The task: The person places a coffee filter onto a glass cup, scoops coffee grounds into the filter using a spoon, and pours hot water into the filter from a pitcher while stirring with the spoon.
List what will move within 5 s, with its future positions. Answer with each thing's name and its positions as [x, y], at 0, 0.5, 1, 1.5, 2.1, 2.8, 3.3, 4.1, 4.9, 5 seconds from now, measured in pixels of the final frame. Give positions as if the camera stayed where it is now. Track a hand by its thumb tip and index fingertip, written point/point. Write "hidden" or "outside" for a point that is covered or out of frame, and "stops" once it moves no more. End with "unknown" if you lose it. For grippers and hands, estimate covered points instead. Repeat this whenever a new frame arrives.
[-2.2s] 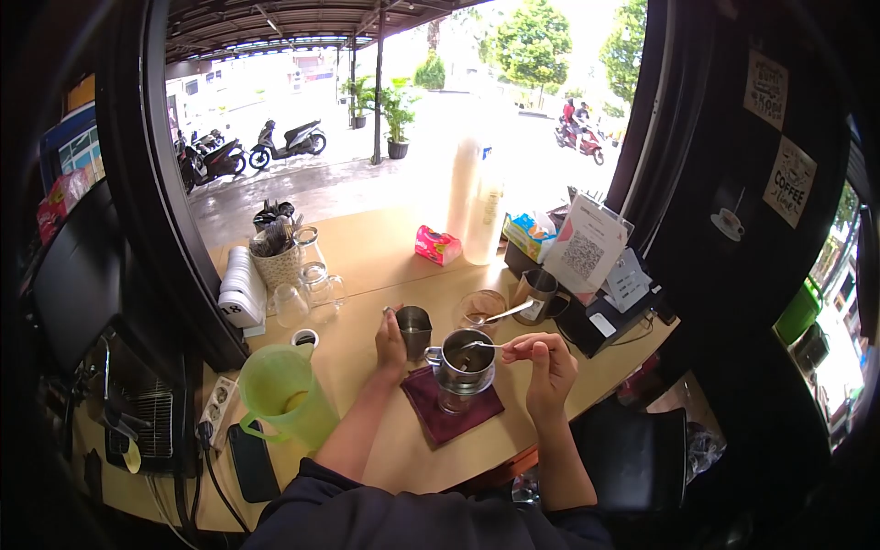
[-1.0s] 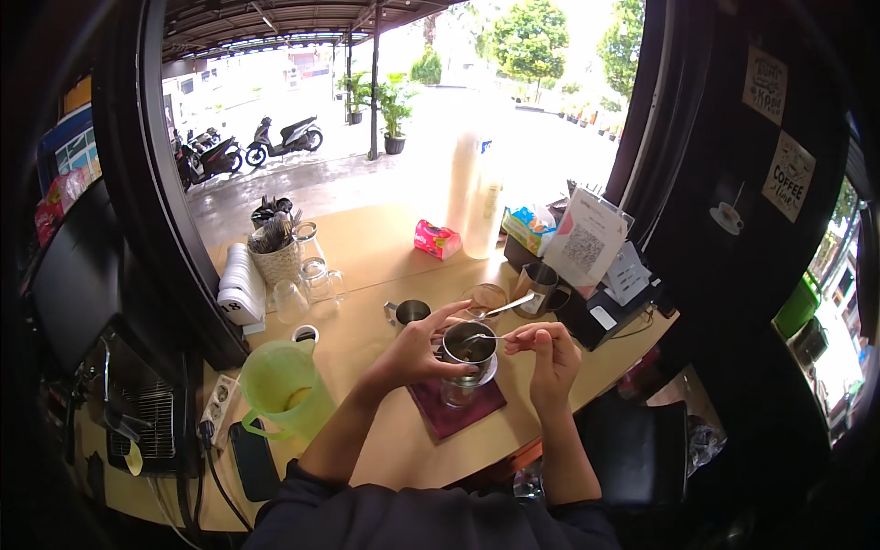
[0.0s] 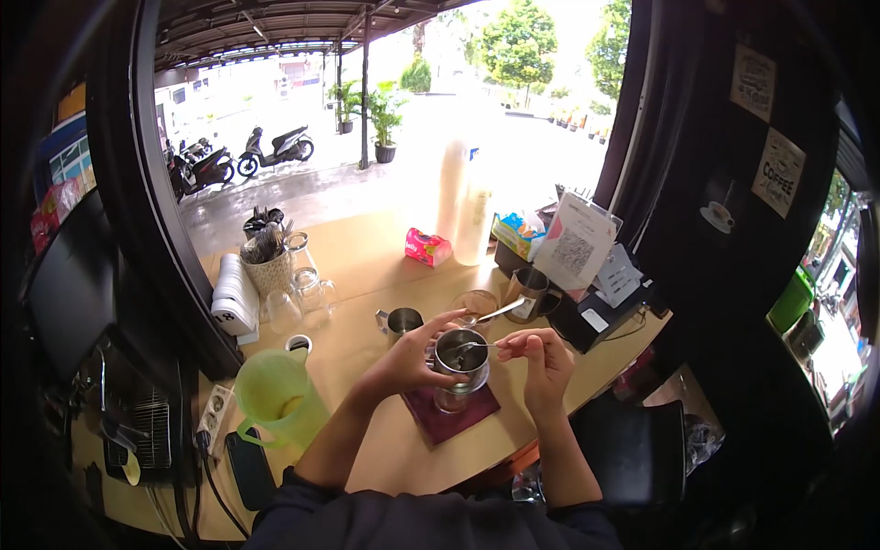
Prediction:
metal spoon: [492, 345] [550, 345] [516, 372] [505, 378] stops
metal spoon: [498, 312] [498, 312] [498, 312] [498, 312] [495, 311] [483, 299] stops
left hand: [465, 383]/[465, 312] [465, 385]/[465, 312] [451, 349]/[461, 314] [444, 346]/[464, 323] [454, 383]/[462, 330] stops
right hand: [535, 336]/[519, 340] [615, 350]/[600, 338] [562, 365]/[549, 364] [523, 372]/[527, 373] [507, 313]/[514, 306] [497, 295]/[499, 301] stops

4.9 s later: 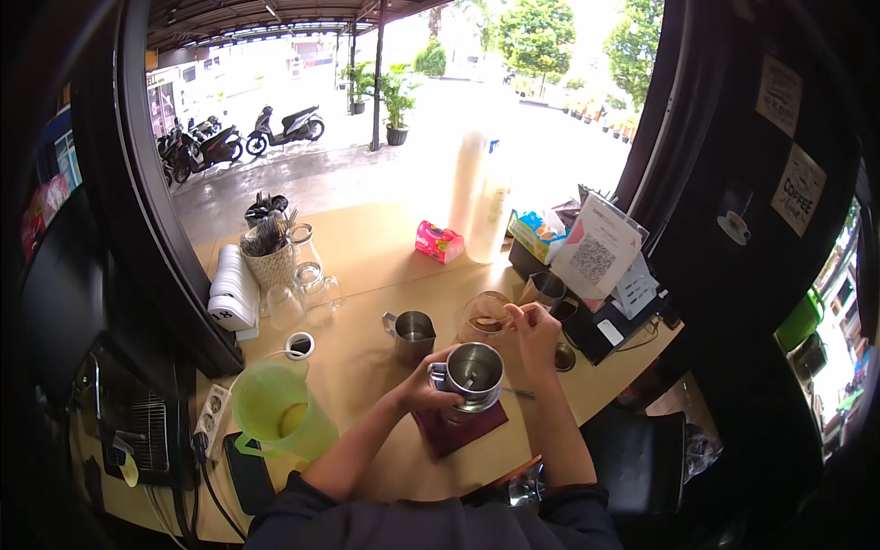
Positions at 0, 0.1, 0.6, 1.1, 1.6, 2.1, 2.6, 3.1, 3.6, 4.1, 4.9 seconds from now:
metal spoon: [507, 320] [506, 320] [510, 321] [522, 323] [544, 362] [521, 401] [515, 400] [550, 353] [508, 320] [507, 319] [517, 321]
right hand: [510, 308]/[514, 316] [510, 307]/[514, 316] [514, 310]/[519, 318] [549, 312]/[542, 319] [589, 334]/[577, 344] [535, 380]/[541, 379] [524, 388]/[534, 384] [587, 343]/[577, 347] [516, 300]/[522, 312] [514, 300]/[523, 314] [528, 307]/[534, 319]

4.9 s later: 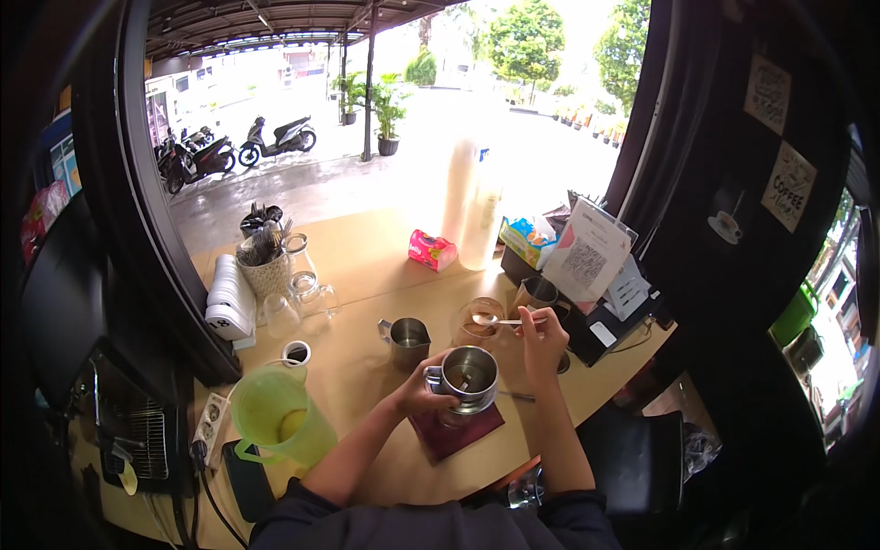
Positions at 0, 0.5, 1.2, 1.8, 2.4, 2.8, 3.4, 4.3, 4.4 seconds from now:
metal spoon: [509, 322] [529, 357] [504, 380] [504, 388] [515, 317] [496, 322] stops
right hand: [520, 311]/[526, 322] [574, 338]/[572, 348] [533, 357]/[539, 356] [518, 376]/[529, 374] [530, 300]/[537, 306] [505, 304]/[513, 311] stops

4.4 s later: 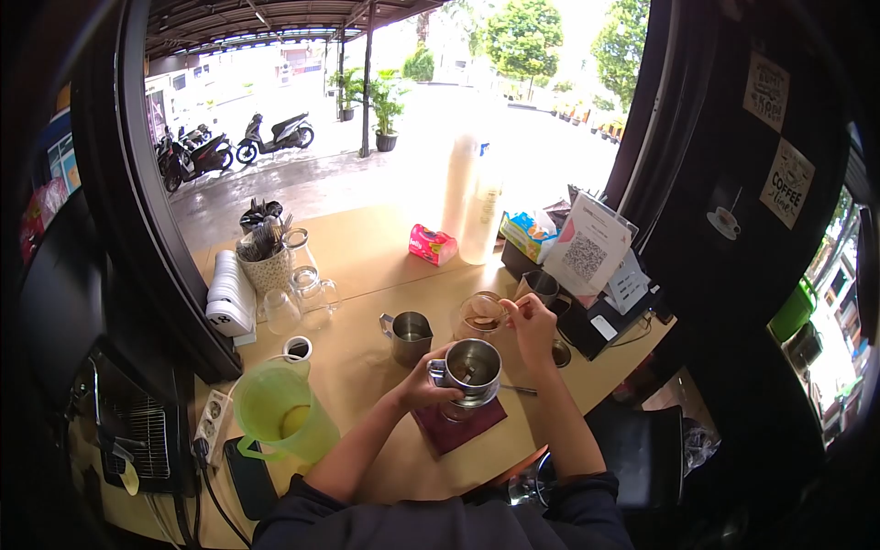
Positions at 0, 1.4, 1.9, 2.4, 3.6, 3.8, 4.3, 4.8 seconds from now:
metal spoon: [500, 316] [519, 378] [500, 388] [553, 328] [503, 326] stops
left hand: [462, 399]/[470, 347] [463, 400]/[472, 346] [462, 399]/[471, 347] [462, 401]/[471, 347] [455, 396]/[470, 339] [433, 360]/[452, 331] [431, 364]/[386, 332] [423, 353]/[389, 320]
right hand: [505, 302]/[514, 311] [526, 386]/[541, 388] [494, 402]/[514, 399] [590, 316]/[587, 326] [523, 328]/[529, 328] [541, 358]/[542, 362] [522, 398]/[528, 390] [523, 400]/[529, 397]

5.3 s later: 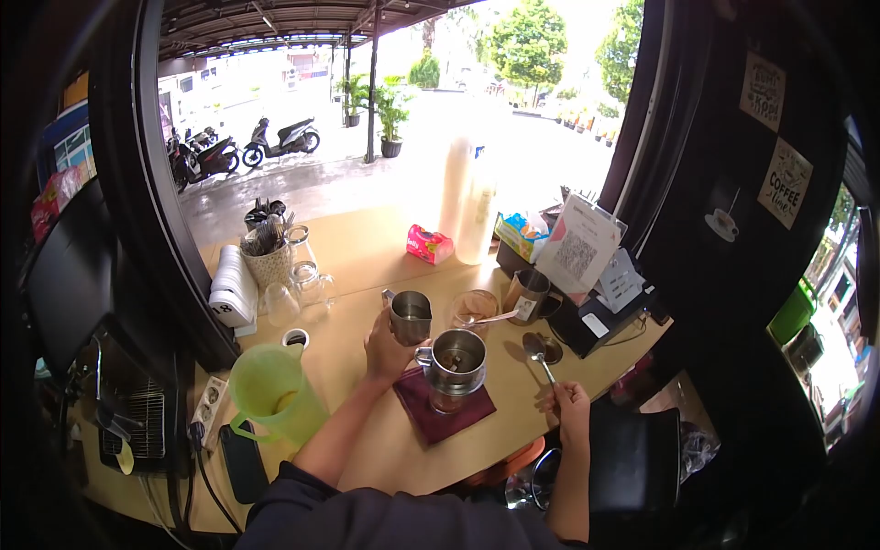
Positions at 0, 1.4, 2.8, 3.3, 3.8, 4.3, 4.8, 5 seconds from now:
steel pitcher: [410, 316] [425, 304] [431, 305] stops
metal spoon: [546, 368] [522, 335] [494, 343] stops
left hand: [429, 343]/[395, 307] [435, 336]/[412, 280] [436, 333]/[419, 278] stops
right hand: [557, 383]/[557, 386] [565, 323]/[556, 325] [508, 344]/[508, 342] stops

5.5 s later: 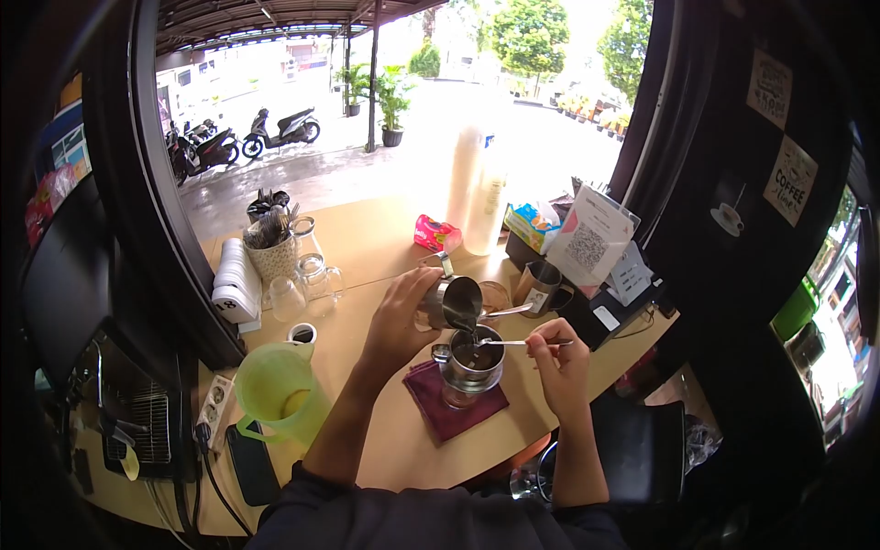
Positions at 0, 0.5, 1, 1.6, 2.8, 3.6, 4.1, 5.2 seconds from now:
steel pitcher: [454, 302] [454, 301] [452, 300] [453, 301] [451, 300] [452, 302] [451, 299] [434, 314]
left hand: [438, 326]/[438, 273] [438, 328]/[436, 271] [442, 327]/[432, 273] [439, 327]/[434, 271] [438, 328]/[433, 272] [436, 324]/[438, 272] [437, 327]/[432, 272] [449, 341]/[415, 297]
right hand: [532, 337]/[531, 342] [526, 336]/[527, 340] [513, 349]/[518, 351] [515, 349]/[520, 349] [519, 346]/[520, 345] [517, 347]/[519, 347] [518, 346]/[521, 344] [506, 357]/[512, 349]

